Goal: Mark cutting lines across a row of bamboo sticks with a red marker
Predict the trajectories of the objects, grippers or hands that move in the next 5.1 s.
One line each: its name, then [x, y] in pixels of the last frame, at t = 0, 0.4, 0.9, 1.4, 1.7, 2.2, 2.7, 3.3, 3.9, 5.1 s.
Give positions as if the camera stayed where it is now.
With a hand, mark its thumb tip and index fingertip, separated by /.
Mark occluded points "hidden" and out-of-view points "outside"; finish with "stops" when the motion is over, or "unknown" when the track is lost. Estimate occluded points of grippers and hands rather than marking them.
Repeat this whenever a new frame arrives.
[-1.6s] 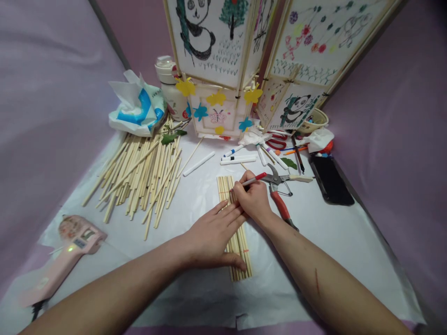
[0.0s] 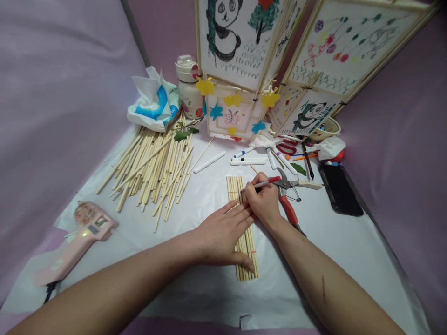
left hand: [257, 268]/[259, 216] [259, 269]/[259, 217] [258, 268]/[260, 216] [258, 269]/[260, 216] [259, 273]/[260, 216] [260, 277]/[259, 215] [259, 270]/[261, 214] [259, 274]/[262, 215] [262, 268]/[261, 215] [263, 268]/[263, 217]

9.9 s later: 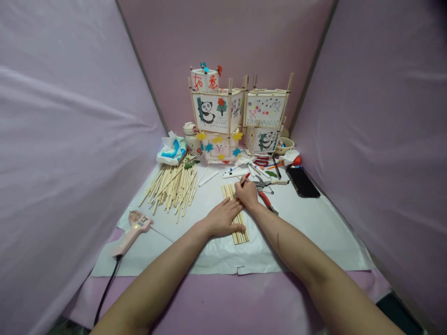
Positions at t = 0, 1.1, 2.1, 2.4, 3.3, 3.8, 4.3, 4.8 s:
red and silver marker: [244, 180] [307, 223] [284, 216] [255, 217] [259, 220] [259, 221] [291, 204] [288, 204]
single bamboo stick: hidden [276, 218] [291, 215] [295, 214] stops
left hand: [248, 231]/[247, 205] [240, 220]/[239, 207] [253, 246]/[252, 219] [257, 251]/[254, 219] [252, 249]/[250, 222] [252, 249]/[249, 220] [218, 214]/[220, 204] [218, 215]/[220, 205]
right hand: [239, 183]/[239, 185] [296, 218]/[293, 216] [278, 211]/[278, 208] [251, 212]/[249, 212] [255, 215]/[252, 214] [256, 216]/[254, 215] [284, 211]/[283, 194] [285, 208]/[293, 184]

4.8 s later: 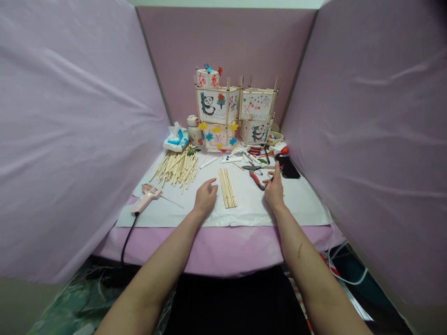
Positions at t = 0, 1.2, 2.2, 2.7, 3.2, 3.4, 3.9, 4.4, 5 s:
red and silver marker: [271, 179] [234, 209] [232, 207] [232, 207] [232, 205] stops
left hand: [215, 186]/[217, 179] [223, 211]/[225, 212] [223, 208]/[224, 210] stops
right hand: [269, 182]/[275, 162] [242, 208]/[240, 211] [243, 205]/[240, 209] [242, 206]/[240, 209] stops

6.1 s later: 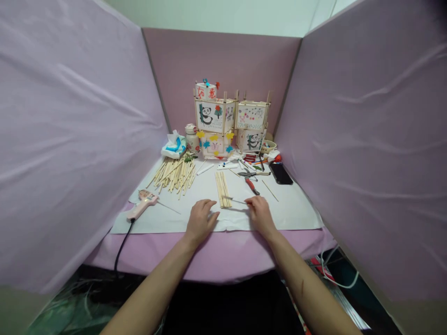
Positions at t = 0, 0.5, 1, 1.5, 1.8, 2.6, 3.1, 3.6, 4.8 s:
red and silver marker: [238, 201] [276, 186] stops
single bamboo stick: [270, 191] [270, 191] [272, 192] [271, 192] [272, 193] [271, 191] [271, 193] [263, 181] [263, 181]
left hand: [216, 211]/[217, 204] [215, 212]/[216, 209] [216, 212]/[217, 210] [215, 211]/[217, 211] [216, 212]/[217, 212] [215, 212]/[216, 210] [216, 212]/[217, 210] [230, 211]/[230, 192] [230, 199]/[234, 186]
right hand: [251, 204]/[246, 203] [280, 200]/[275, 196] [282, 207]/[276, 205] [282, 207]/[277, 205] [282, 207]/[277, 205] [281, 207]/[277, 205] [282, 207]/[278, 206] [260, 190]/[256, 188] [230, 186]/[225, 177]

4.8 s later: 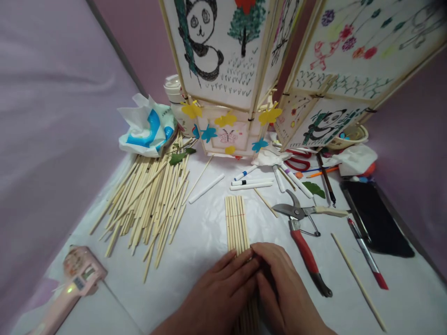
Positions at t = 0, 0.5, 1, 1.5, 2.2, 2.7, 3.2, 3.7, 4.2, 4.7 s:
single bamboo stick: [358, 281] [358, 281] [358, 281] [358, 270] outside outside outside outside outside outside
left hand: outside/[271, 275] outside/[267, 273] [229, 277]/[240, 261] [230, 273]/[237, 257] outside outside outside outside outside outside/[224, 334]
right hand: [261, 274]/[251, 252] [261, 275]/[254, 248] [306, 298]/[305, 277] [375, 298]/[373, 287] outside outside outside outside [284, 334]/outside outside

